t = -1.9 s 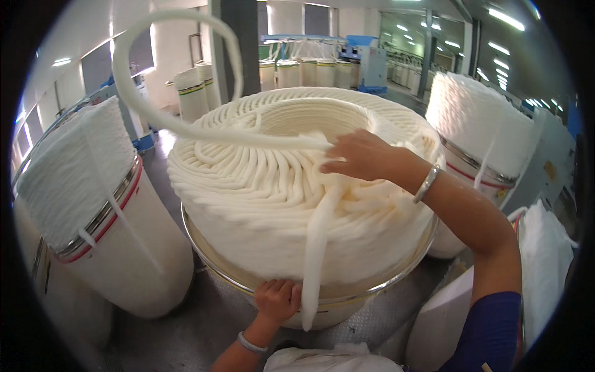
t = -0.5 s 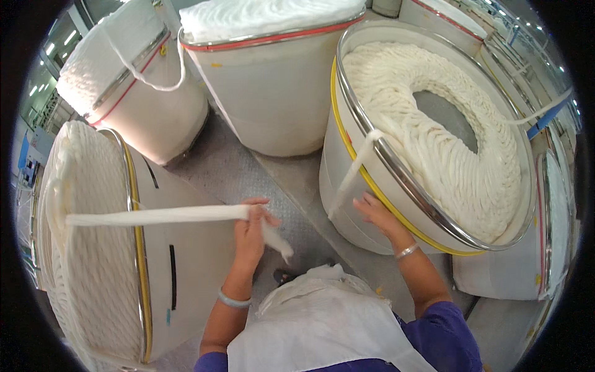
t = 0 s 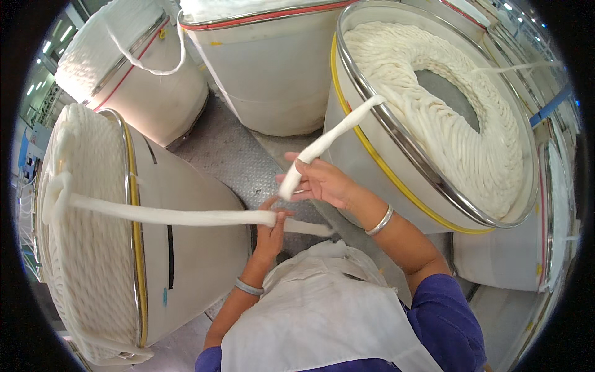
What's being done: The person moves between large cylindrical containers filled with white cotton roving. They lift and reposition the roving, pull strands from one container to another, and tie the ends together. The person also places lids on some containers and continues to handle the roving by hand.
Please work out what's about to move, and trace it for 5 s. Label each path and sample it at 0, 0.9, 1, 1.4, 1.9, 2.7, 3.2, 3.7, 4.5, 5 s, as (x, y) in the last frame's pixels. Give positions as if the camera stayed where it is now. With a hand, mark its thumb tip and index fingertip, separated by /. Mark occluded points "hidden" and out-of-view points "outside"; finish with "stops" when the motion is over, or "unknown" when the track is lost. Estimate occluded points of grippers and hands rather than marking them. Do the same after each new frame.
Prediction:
long cream roving strand: (186, 218) (175, 200) (175, 202) (176, 202) (175, 204) (177, 213) (176, 213) (174, 211) (172, 205) (160, 196)
short cream roving tail: (330, 138) (327, 153) (326, 149) (328, 160) (334, 157) (348, 157) (347, 161) (342, 163) (356, 148) (362, 156)
tuft of cream cotton: hidden (336, 220) (340, 239) (337, 250) (332, 253) stops
small wooden splicing stick: hidden hidden hidden hidden hidden hidden hidden hidden (208, 177) (208, 204)
left hand: (285, 212)/(292, 212) (237, 181)/(271, 174) (240, 181)/(271, 172) (240, 185)/(274, 178) (248, 198)/(276, 185) (253, 220)/(249, 191) (267, 218)/(263, 185) (262, 212)/(257, 178) (288, 215)/(285, 200) (287, 212)/(288, 201)
right hand: (300, 162)/(287, 164) (330, 247)/(329, 245) (340, 256)/(329, 261) (328, 269)/(328, 268) (294, 220)/(287, 218) (288, 208)/(292, 210) (294, 225)/(291, 202) unknown

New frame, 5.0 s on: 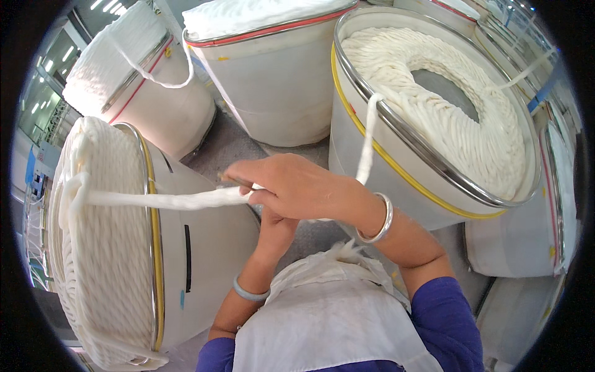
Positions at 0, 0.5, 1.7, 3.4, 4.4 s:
long cream roving strand: (177, 202) (183, 184) (181, 172) stops
short cream roving tail: (367, 149) (360, 137) (412, 197) stops
small wooden splicing stick: (236, 179) (274, 165) hidden (553, 270) (553, 270)
left hand: (303, 203)/(303, 193) (309, 194)/(309, 183) (276, 287)/(259, 274) outside outside
right hand: (251, 200)/(253, 188) (277, 182)/(277, 168) (331, 221)/(316, 224) (507, 325)/(499, 326) outside

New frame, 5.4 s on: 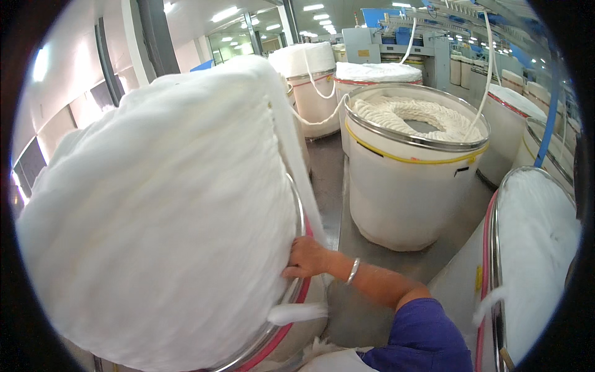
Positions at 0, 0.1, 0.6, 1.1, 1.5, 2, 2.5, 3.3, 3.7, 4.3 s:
red-banded can heaped with white roving: (191, 232) (189, 242) (209, 254) (217, 299) (236, 297) (250, 242) (231, 224) (160, 217) (166, 216) (150, 217)
left hand: (232, 371)/(209, 363) outside/(213, 371) outside outside outside outside/(213, 365) unknown
right hand: (279, 277)/(298, 269) (287, 280)/(305, 271) (303, 300)/(322, 295) (329, 342)/(346, 332) (340, 340)/(357, 327) (347, 281)/(364, 279) (354, 263)/(361, 262) outside/(223, 10) (143, 261)/(127, 212) (238, 140)/(221, 117)

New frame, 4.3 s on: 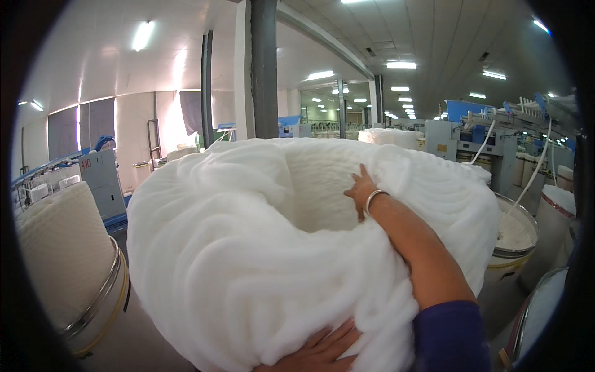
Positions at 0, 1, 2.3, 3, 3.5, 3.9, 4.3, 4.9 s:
red-banded can heaped with white roving: (297, 260) (291, 275) (299, 272) (302, 270) (296, 273) (289, 280) (302, 304) (437, 330)
left hand: outside/(349, 353) (345, 371)/(363, 336) (324, 365)/(340, 334) outside/(338, 344) outside/(346, 349) outside/(340, 350) outside/(337, 345) outside
right hand: (355, 215)/(343, 189) (308, 199)/(313, 198) (268, 98)/(260, 89) (313, 117)/(309, 125) (293, 125)/(295, 136) (210, 151)/(210, 149) (299, 223)/(263, 174) (419, 217)/(419, 203)

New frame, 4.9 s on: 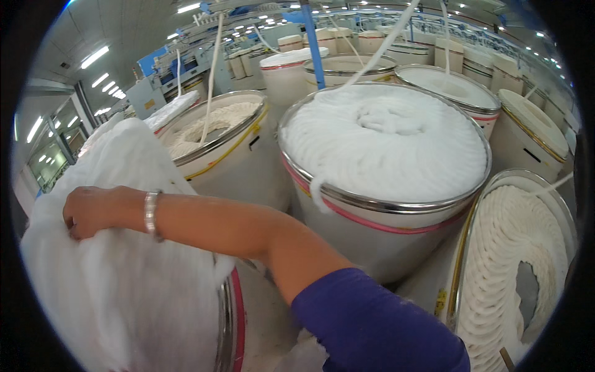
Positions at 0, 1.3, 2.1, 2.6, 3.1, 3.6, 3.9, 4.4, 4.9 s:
red-banded can heaped with white roving: (149, 279) (183, 280) stops
long white roving strand: hidden hidden (204, 222) (232, 209) (232, 220) (246, 178) (241, 200) (239, 190) (233, 197)
short white roving tail: (318, 193) (303, 151) (322, 193) (322, 193) (322, 193) (323, 193) (313, 188) (313, 186) (314, 193)
left hand: outside (256, 175)/(268, 191) (240, 226)/(227, 238) (302, 239)/(299, 232) (324, 239)/(331, 239) (320, 215)/(333, 220) (301, 206)/(318, 207) (291, 208)/(314, 208) (282, 217)/(305, 212)
right hand: (74, 230)/(72, 219) (377, 133)/(379, 126) (379, 217)/(372, 197) (346, 260)/(335, 234) (314, 200)/(305, 185) (350, 246)/(339, 238) (337, 270)/(334, 272) (367, 294)/(363, 299) (346, 254)/(337, 251)

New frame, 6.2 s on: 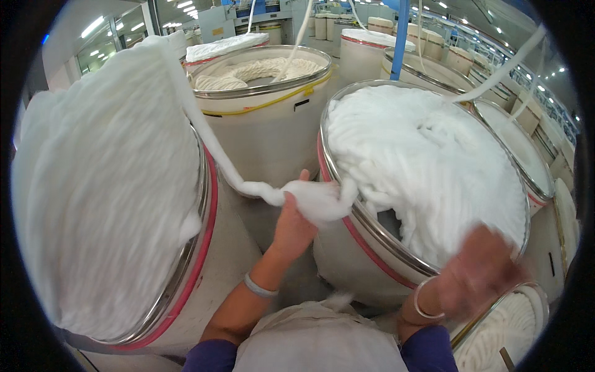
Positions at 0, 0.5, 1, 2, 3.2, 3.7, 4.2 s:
small wooden splicing stick: (507, 358) hidden (485, 329) (319, 155) (334, 148) (462, 113) outside
long white roving strand: (218, 153) (223, 149) (220, 147) (216, 140) (230, 122) (217, 158) (217, 158)
short white roving tail: (344, 197) (349, 188) (346, 199) (342, 199) (353, 203) (328, 192) (328, 192)
left hand: (305, 197)/(309, 174) (298, 173)/(320, 160) (332, 185)/(330, 163) (340, 195)/(342, 184) (352, 182)/(352, 184) (296, 218)/(303, 217) (210, 347)/(211, 340)
right hand: (470, 251)/(483, 237) (526, 333)/(520, 343) (499, 216)/(479, 234) (318, 168)/(326, 158) (326, 156)/(325, 152) (454, 94)/(442, 69) outside

